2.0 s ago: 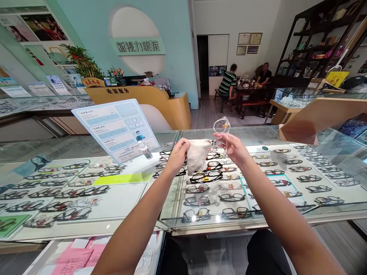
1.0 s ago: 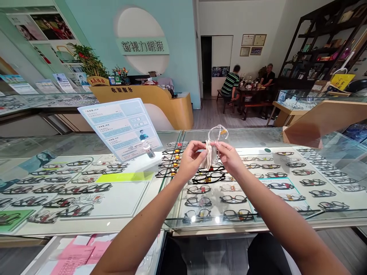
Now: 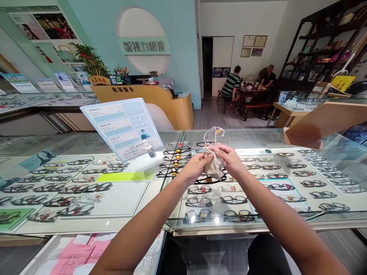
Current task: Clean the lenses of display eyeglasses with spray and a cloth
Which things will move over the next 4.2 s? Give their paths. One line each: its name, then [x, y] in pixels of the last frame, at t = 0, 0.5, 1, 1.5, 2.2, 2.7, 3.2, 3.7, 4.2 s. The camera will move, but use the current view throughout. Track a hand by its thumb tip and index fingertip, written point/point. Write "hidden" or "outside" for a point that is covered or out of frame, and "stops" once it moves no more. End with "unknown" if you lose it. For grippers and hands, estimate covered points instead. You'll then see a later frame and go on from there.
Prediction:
clear-framed eyeglasses: [213, 143] [215, 143] [212, 142] [212, 142] [213, 143] [213, 144] [210, 142] [206, 157] [206, 161]
beige cleaning cloth: [213, 164] [215, 162] [209, 161] [211, 159] [212, 160] [208, 161] [204, 156] [202, 154] [199, 157]
left hand: [215, 155]/[214, 161] [218, 160]/[218, 158] [215, 153]/[214, 150] [216, 161]/[215, 154] [214, 159]/[214, 160] [214, 155]/[213, 151] [200, 143]/[207, 147] [203, 149]/[205, 151] [208, 152]/[204, 154]
right hand: [214, 148]/[209, 150] [217, 145]/[211, 145] [212, 149]/[206, 149] [214, 147]/[207, 146] [216, 147]/[210, 149] [213, 149]/[205, 149] [218, 147]/[212, 150] [210, 156]/[207, 160] [207, 163]/[204, 170]

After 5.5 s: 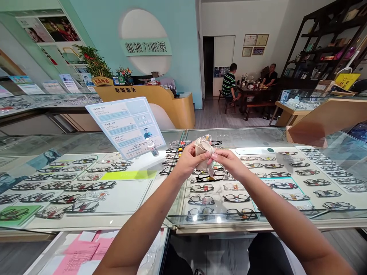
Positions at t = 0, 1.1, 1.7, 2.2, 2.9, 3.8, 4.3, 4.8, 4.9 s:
clear-framed eyeglasses: [210, 157] [213, 160] [205, 158] [220, 141] [217, 150] [215, 89] [236, 70] [232, 82] [232, 83]
beige cleaning cloth: [204, 153] [203, 153] [199, 155] [200, 149] [196, 157] [174, 118] [193, 100] [195, 102] [195, 102]
left hand: [211, 154]/[209, 146] [203, 144]/[208, 147] [200, 138]/[206, 145] [191, 133]/[198, 135] [214, 158]/[204, 140] [211, 110]/[158, 66] [223, 96]/[194, 56] [222, 97]/[203, 77] [223, 96]/[204, 78]
right hand: [212, 154]/[209, 164] [211, 154]/[208, 163] [204, 160]/[199, 167] [226, 140]/[222, 149] [224, 146]/[222, 158] [245, 123]/[275, 69] [259, 94]/[285, 47] [251, 97]/[262, 71] [251, 98]/[261, 73]

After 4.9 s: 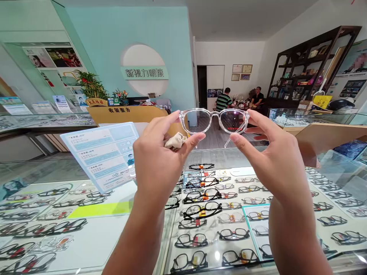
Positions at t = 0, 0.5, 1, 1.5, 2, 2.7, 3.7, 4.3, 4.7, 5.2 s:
beige cleaning cloth: [175, 141] [177, 142] [176, 142] [180, 142] [179, 140] [179, 145] [187, 151] [176, 141] stops
left hand: [205, 135]/[186, 115] [205, 134]/[186, 115] [205, 136]/[187, 117] [204, 140]/[187, 120] [201, 139]/[183, 118] [207, 138]/[179, 119] [215, 143]/[186, 113] [207, 136]/[176, 111] [206, 136]/[181, 112] [210, 136]/[182, 111]
right hand: [235, 136]/[243, 110] [233, 141]/[234, 133] [232, 140]/[240, 123] [232, 140]/[243, 120] [232, 140]/[242, 115] [232, 139]/[241, 114] [230, 140]/[239, 115] [249, 138]/[247, 112] [259, 119]/[256, 113] [259, 117]/[256, 114]

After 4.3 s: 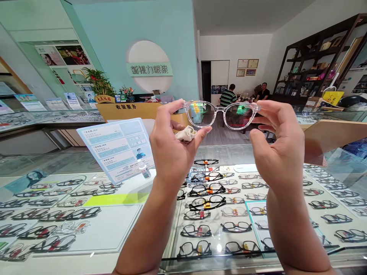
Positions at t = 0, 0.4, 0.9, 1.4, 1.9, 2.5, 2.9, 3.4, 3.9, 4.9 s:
clear-framed eyeglasses: [220, 114] [223, 116] [223, 116] [219, 118] [218, 119] [214, 119] [219, 112] [222, 114] [164, 179] [150, 218]
beige cleaning cloth: [185, 134] [186, 133] [188, 134] [185, 135] [179, 139] [179, 138] [200, 156] [206, 173] [141, 157] [163, 185]
left hand: [214, 130]/[185, 105] [213, 130]/[189, 107] [217, 130]/[191, 105] [222, 131]/[187, 99] [220, 129]/[182, 99] [213, 123]/[180, 102] [205, 116]/[215, 126] [213, 122]/[231, 143] [150, 148]/[147, 153] [167, 197]/[167, 193]
right hand: [255, 132]/[254, 106] [267, 113]/[263, 107] [267, 111]/[264, 108] [264, 112]/[260, 112] [262, 113]/[257, 116] [258, 114]/[252, 120] [230, 138]/[230, 123] [226, 140]/[227, 137] [174, 192]/[179, 190] [162, 209]/[176, 213]

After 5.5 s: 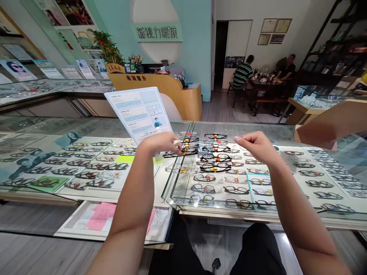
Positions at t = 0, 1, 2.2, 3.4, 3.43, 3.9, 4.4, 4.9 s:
beige cleaning cloth: [177, 144] [213, 138] [216, 141] [216, 141] [216, 141] [187, 138] [175, 136] [175, 136]
black-framed eyeglasses: [181, 154] [224, 133] [229, 137] [226, 135] [227, 135] [233, 133] stops
left hand: [184, 155]/[181, 151] [226, 139]/[222, 137] [229, 143]/[226, 139] [229, 144]/[222, 133] [229, 144]/[223, 134] [177, 118]/[163, 121] [167, 125]/[159, 127] [165, 121]/[159, 122]
right hand: [233, 137]/[253, 146] [226, 137]/[227, 141] [234, 134]/[244, 120] [224, 138]/[221, 137] [223, 138]/[221, 137] [230, 134]/[228, 133] stops

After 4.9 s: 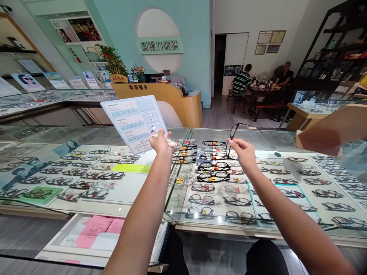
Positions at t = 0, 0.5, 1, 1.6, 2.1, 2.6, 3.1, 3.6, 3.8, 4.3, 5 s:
beige cleaning cloth: [173, 144] [178, 134] [209, 151] [209, 160] [205, 155] [204, 145] [207, 146] [158, 134] [161, 139] [163, 141] [185, 135]
black-framed eyeglasses: [232, 140] [232, 139] [233, 138] [232, 139] [225, 144] [224, 146] [230, 141] [233, 139] [233, 139] [231, 140] [235, 138]
small spray bottle: [155, 137] [183, 128] [208, 138] [211, 143] [208, 144] [211, 149] [215, 149] [161, 148] [162, 147] [163, 146] [167, 144]
left hand: [162, 130]/[155, 130] [187, 125]/[182, 124] [203, 127]/[207, 133] [211, 132]/[214, 137] [207, 131]/[211, 147] [215, 138]/[210, 151] [218, 144]/[211, 152] [168, 134]/[163, 136] [169, 143]/[163, 141] [175, 144]/[163, 144] [185, 124]/[180, 126]
right hand: [229, 141]/[227, 141] [229, 141]/[227, 141] [231, 138]/[229, 139] [233, 138]/[229, 140] [226, 144]/[223, 147] [225, 147]/[223, 150] [232, 141]/[227, 143] [236, 138]/[232, 140] [235, 139]/[231, 140] [234, 139]/[230, 141] [237, 137]/[233, 139]

